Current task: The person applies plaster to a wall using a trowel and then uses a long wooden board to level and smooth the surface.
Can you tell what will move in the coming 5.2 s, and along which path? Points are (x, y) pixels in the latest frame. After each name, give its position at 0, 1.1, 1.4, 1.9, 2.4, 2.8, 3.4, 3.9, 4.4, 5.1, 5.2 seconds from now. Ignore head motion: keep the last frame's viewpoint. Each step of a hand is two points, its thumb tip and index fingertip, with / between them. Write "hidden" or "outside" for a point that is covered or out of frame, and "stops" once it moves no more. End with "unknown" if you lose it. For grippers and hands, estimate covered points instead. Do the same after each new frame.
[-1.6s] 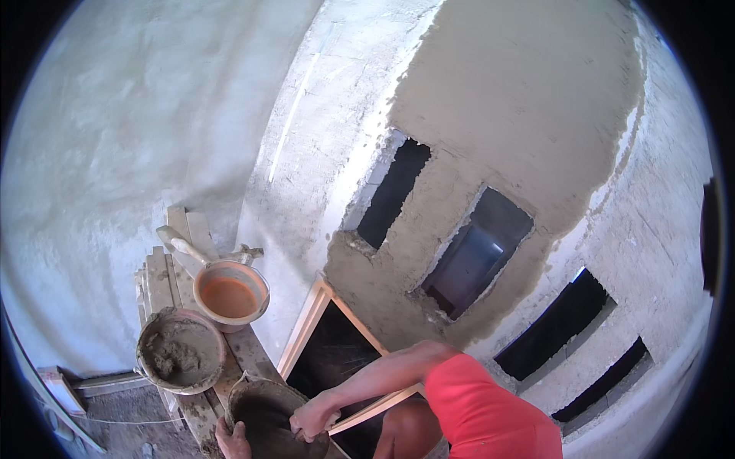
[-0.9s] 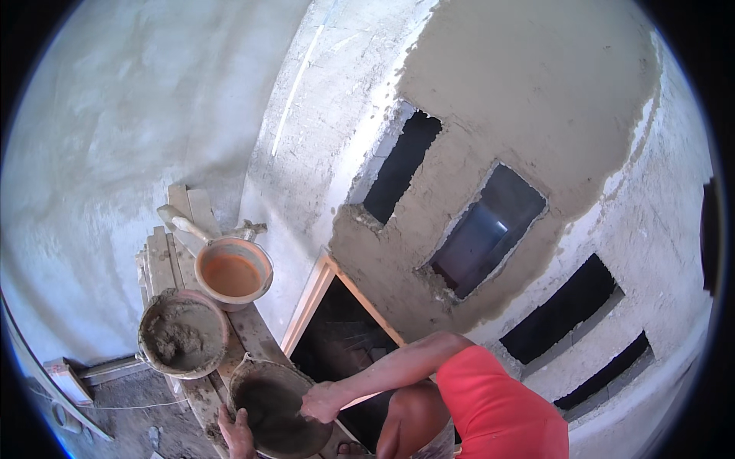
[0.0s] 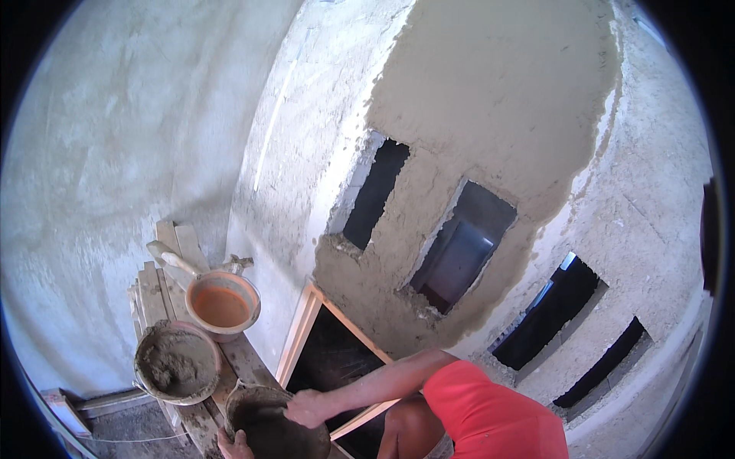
mortar-coated bucket: (276, 427) (262, 415) (266, 427) (271, 431) (267, 433) (267, 432) (274, 428) (277, 430) (279, 421) (364, 351) (382, 334)
wooden-handled trowel: (276, 411) (267, 414) (264, 415) (284, 444) (281, 435) (269, 410) (281, 411) (292, 438) (291, 430) (386, 360) (427, 296)
left hand: (243, 429)/(228, 424) (239, 431)/(227, 430) (234, 434)/(217, 427) (239, 435)/(233, 431) (242, 449)/(233, 440) (247, 449)/(243, 444) (249, 442)/(250, 435) (255, 448)/(251, 440) (260, 441)/(258, 433) (321, 386)/(302, 355) (346, 378)/(317, 342)
right hand: (305, 421)/(302, 416) (318, 451)/(312, 449) (292, 418)/(289, 413) (316, 439)/(308, 436) (313, 431)/(307, 428) (293, 408)/(290, 406) (303, 404)/(304, 400) (326, 428)/(322, 427) (317, 429)/(311, 428) (426, 374)/(442, 371) (475, 299)/(470, 309)

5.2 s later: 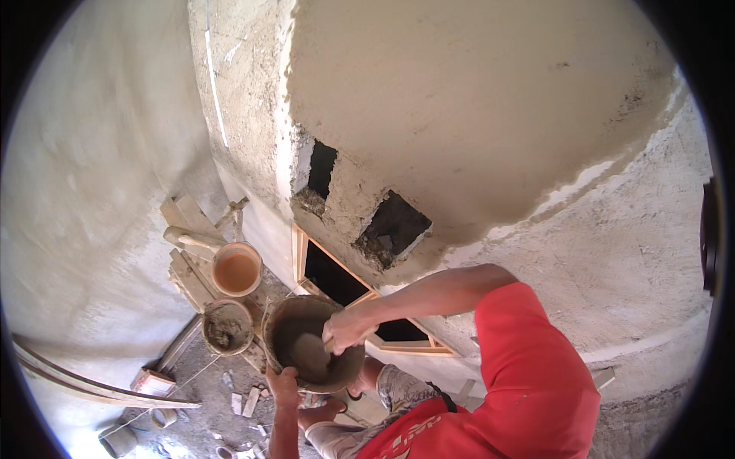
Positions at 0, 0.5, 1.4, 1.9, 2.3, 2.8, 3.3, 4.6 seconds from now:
mortar-coated bucket: (312, 343) (347, 328) (410, 310) (462, 336) (484, 347) (466, 344) (453, 335) (453, 327)
wooden-handled trowel: (317, 350) (375, 339) (427, 340) (477, 361) (497, 362) (489, 367) (469, 357) (459, 328)
left hand: (295, 372)/(286, 352) (324, 366)/(307, 341) (382, 340)/(374, 314) (442, 365)/(422, 337) (467, 375)/(449, 352) (450, 370)/(423, 343) (432, 360)/(408, 326) (420, 365)/(398, 322)
right hand: (339, 351)/(343, 348) (413, 343)/(407, 340) (447, 352)/(444, 350) (492, 371)/(483, 359) (511, 370)/(506, 362) (500, 374)/(488, 359) (490, 366)/(483, 352) (494, 344)/(493, 323)

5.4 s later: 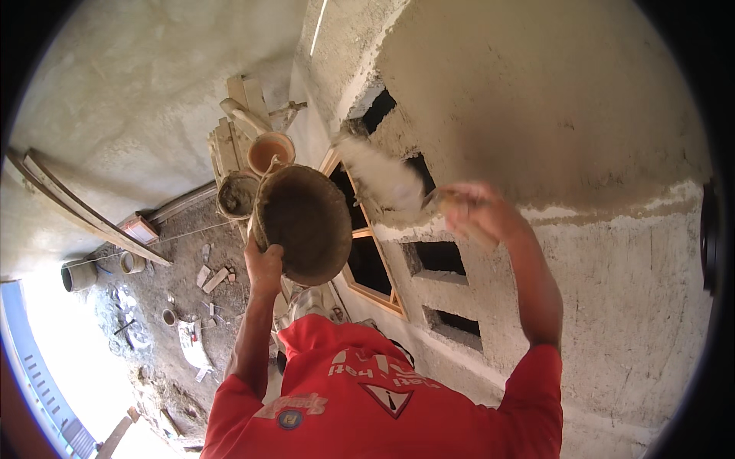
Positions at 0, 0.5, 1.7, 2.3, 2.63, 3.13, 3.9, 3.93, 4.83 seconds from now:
mortar-coated bucket: (302, 225) (339, 241) (448, 299) (390, 299) (382, 307) (444, 311) (444, 299) (441, 299) (436, 314)
wooden-handled trowel: (402, 189) (449, 236) (452, 292) (485, 333) (631, 239) (480, 307) (491, 305) (496, 308) (510, 314)
left hand: (279, 247)/(269, 220) (311, 260)/(305, 226) (417, 307)/(425, 268) (356, 319)/(352, 282) (354, 326)/(349, 293) (417, 315)/(425, 281) (405, 311)/(413, 271) (401, 311)/(408, 272) (406, 324)/(413, 286)
right hand: (447, 211)/(442, 197) (483, 270)/(480, 245) (471, 322)/(478, 305) (528, 359)/(527, 329) (623, 277)/(630, 259) (485, 323)/(485, 311) (522, 336)/(531, 313) (530, 341)/(539, 317) (546, 332)/(542, 317)

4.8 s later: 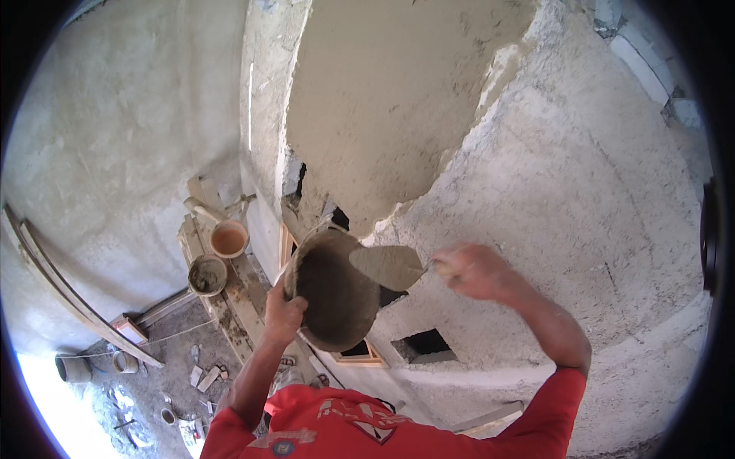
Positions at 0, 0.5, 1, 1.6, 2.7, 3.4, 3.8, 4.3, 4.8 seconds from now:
mortar-coated bucket: (332, 289) (357, 278) (343, 267) (292, 283) (361, 266) (340, 257) (317, 278) (335, 288) (362, 277)
wooden-handled trowel: (402, 267) (366, 305) (364, 262) (433, 115) (372, 295) (410, 188) (489, 54) (474, 230) (394, 283)
left hand: (303, 300)/(302, 267) (327, 282)/(332, 247) (303, 279)/(306, 241) (264, 298)/(260, 264) (324, 270)/(330, 235) (302, 273)/(304, 233) (282, 293)/(280, 256) (305, 295)/(305, 263) (332, 276)/(337, 244)
right hand: (456, 274)/(442, 259) (398, 314)/(391, 298) (406, 285)/(406, 263) (518, 135)/(508, 120) (405, 307)/(399, 288) (472, 227)/(481, 196) (560, 97)/(551, 80) (514, 254)/(505, 235) (424, 297)/(419, 285)

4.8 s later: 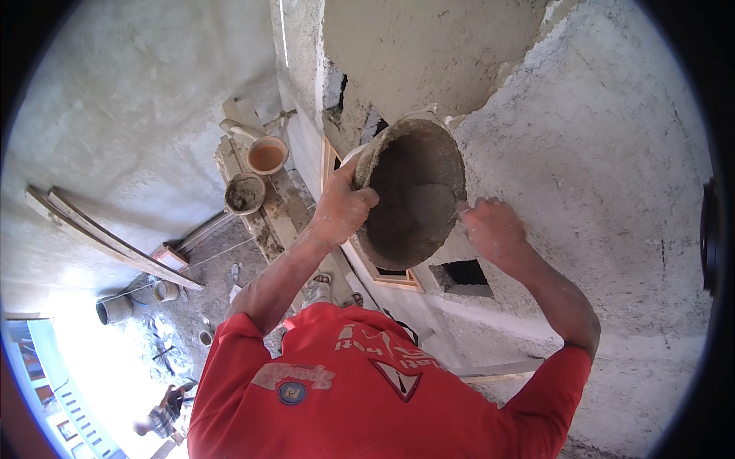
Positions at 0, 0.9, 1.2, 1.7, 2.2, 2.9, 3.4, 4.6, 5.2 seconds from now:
mortar-coated bucket: (408, 194) (385, 172) (338, 152) (301, 147) (319, 149) (324, 153) (303, 171) (299, 126) (283, 111)
wooden-handled trowel: (442, 205) (427, 175) (393, 68) hidden (420, 128) (350, 164) (331, 181) (327, 159) (316, 114)
left hand: (374, 190)/(381, 156) (345, 180)/(350, 146) (303, 166)/(304, 131) (268, 166)/(270, 137) (292, 160)/(292, 133) (300, 171)/(299, 147) (282, 186)/(281, 168) (271, 143)/(272, 120) (262, 131)/(260, 112)
right hand: (473, 225)/(468, 212) (472, 209)/(475, 186) (472, 100)/(483, 64) unknown

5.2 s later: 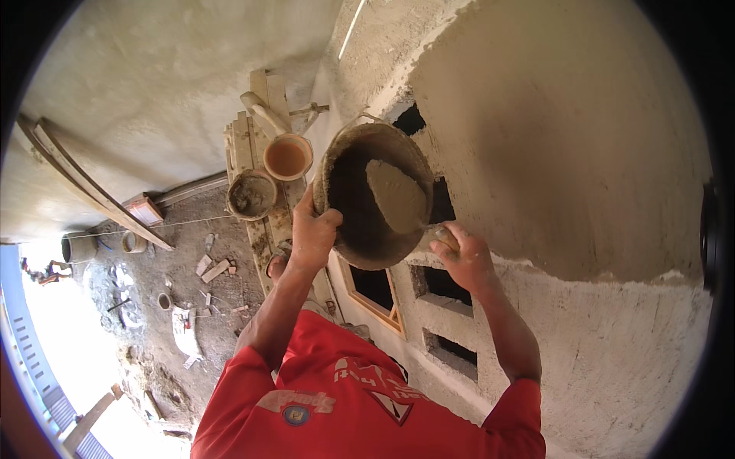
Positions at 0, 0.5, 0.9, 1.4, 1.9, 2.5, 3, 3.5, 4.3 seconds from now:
mortar-coated bucket: (373, 195) (282, 160) (271, 167) (336, 128) (364, 109) (337, 134) (286, 190) (316, 222) (370, 228)
wooden-handled trowel: (408, 209) (341, 107) (502, 52) (376, 133) (369, 157) (363, 162) (368, 185) (395, 220) (373, 254)
left hand: (337, 215)/(336, 176) (259, 182)/(257, 162) (248, 183)/(249, 166) (309, 140)/(311, 117) (329, 116)/(339, 91) (309, 146)/(312, 122) (266, 210)/(260, 187) (293, 238)/(288, 214) (342, 245)/(341, 210)
right hand: (434, 244)/(443, 224) (382, 127)/(384, 101) (491, 77)/(507, 79) (409, 151)/(405, 142) (390, 181)/(395, 166) (385, 189)/(392, 175) (406, 205)/(407, 190) (427, 247)/(431, 233) (396, 279)/(399, 262)

